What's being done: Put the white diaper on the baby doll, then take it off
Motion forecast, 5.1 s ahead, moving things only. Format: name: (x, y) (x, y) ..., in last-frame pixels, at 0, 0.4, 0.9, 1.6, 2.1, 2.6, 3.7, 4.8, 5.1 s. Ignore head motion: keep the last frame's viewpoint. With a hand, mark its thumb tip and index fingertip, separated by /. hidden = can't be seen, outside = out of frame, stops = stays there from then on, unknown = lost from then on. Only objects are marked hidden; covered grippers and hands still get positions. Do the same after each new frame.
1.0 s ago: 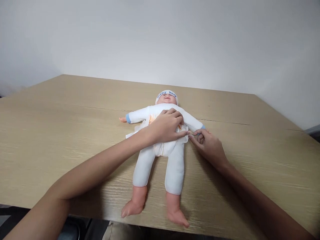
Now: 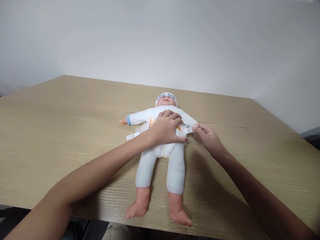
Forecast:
left hand: (188, 140)/(184, 126) (184, 137)/(184, 123) (165, 121)/(168, 111) (138, 134)/(131, 135) (153, 117)/(145, 126) (156, 117)/(153, 118) (162, 154)/(150, 153) (156, 150)/(150, 146) (157, 150)/(151, 140)
right hand: (191, 127)/(196, 134) (177, 126)/(180, 128) (182, 139)/(178, 125) (148, 130)/(151, 127) (148, 129)/(151, 112) (159, 120)/(154, 112) (169, 157)/(173, 161) (170, 152)/(176, 146) (173, 152)/(177, 150)

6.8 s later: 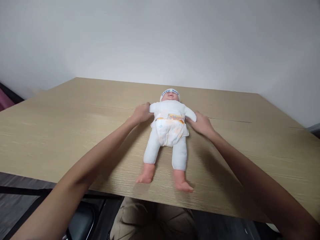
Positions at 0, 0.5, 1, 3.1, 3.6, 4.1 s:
baby doll in white outfit: (169, 125) outside outside outside outside outside
white diaper with orange print: (170, 130) outside outside hidden hidden hidden
left hand: (154, 113)/(150, 108) (145, 227)/(136, 196) outside outside outside outside
right hand: (187, 117)/(189, 116) (214, 172)/(204, 155) unknown

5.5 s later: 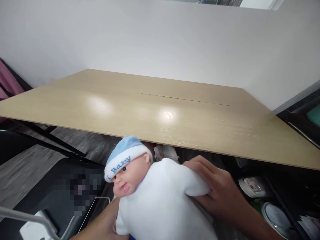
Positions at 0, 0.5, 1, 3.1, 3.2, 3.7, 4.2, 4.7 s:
baby doll in white outfit: (173, 217) (181, 156) (173, 127) (172, 94) stops
white diaper with orange print: (166, 154) hidden hidden (173, 168) (171, 174) (179, 185) (172, 162) (173, 163)
left hand: (131, 225)/(136, 183) (152, 137)/(153, 129) (152, 113)/(146, 112) (167, 165)/(162, 172) (167, 162)/(164, 167) (175, 194)/(172, 179) unknown
right hand: (186, 183)/(181, 172) (202, 136)/(206, 135) (193, 120)/(195, 121) (183, 158)/(181, 161) (180, 160)/(180, 166) (187, 188)/(184, 173) (178, 154)/(178, 159) (167, 140)/(168, 129)

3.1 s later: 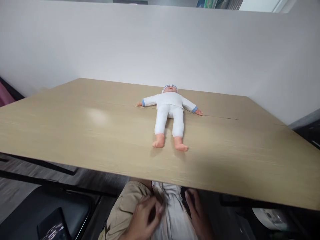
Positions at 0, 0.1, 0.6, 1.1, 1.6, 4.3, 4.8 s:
baby doll in white outfit: (170, 109) (170, 109) (170, 109) (170, 109) (170, 109) (165, 98) (165, 97)
white diaper with orange print: (171, 212) (170, 218) outside (168, 228) (171, 227) hidden (167, 125)
left hand: (164, 208)/(158, 216) (164, 200)/(161, 204) outside unknown
right hand: (184, 195)/(183, 196) (181, 196)/(181, 200) outside/(187, 236) (177, 212)/(177, 212) (163, 179)/(164, 159) unknown

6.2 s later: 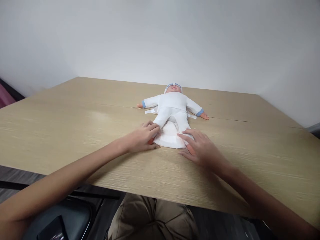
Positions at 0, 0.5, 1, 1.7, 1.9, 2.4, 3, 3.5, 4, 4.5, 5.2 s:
white diaper with orange print: (170, 133) (175, 112) (173, 120) (173, 127) (172, 130) (172, 128) (173, 124) (169, 125) (167, 125) (170, 125) (167, 124)
left hand: (160, 146)/(160, 137) (167, 98)/(163, 103) (168, 104)/(162, 110) (186, 113)/(184, 113) (192, 123)/(188, 115) (190, 128)/(188, 115) (172, 114)/(175, 105) (149, 123)/(146, 122) (155, 108)/(147, 115) (163, 103)/(161, 111) (160, 118)/(160, 118)
right hand: (180, 150)/(178, 135) (188, 104)/(186, 108) (182, 107)/(181, 112) (196, 130)/(200, 131) (195, 130)/(201, 132) (193, 113)/(199, 122) (186, 124)/(183, 116) (170, 115)/(167, 112) (159, 119)/(160, 114) (165, 108)/(161, 105) (174, 120)/(167, 118)

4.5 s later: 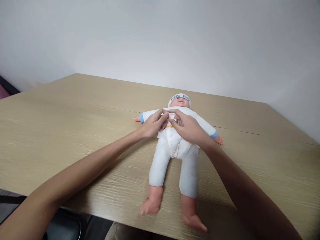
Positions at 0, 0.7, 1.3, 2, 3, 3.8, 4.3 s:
left hand: (169, 112)/(166, 120) (166, 131)/(166, 131) (176, 155)/(165, 153) (173, 152)/(167, 152) (174, 147)/(174, 142) (175, 145)/(173, 146) (175, 145)/(174, 145)
right hand: (171, 118)/(167, 113) (183, 136)/(175, 133) (180, 156)/(186, 162) (179, 158)/(182, 154) (185, 151)/(185, 153) stops

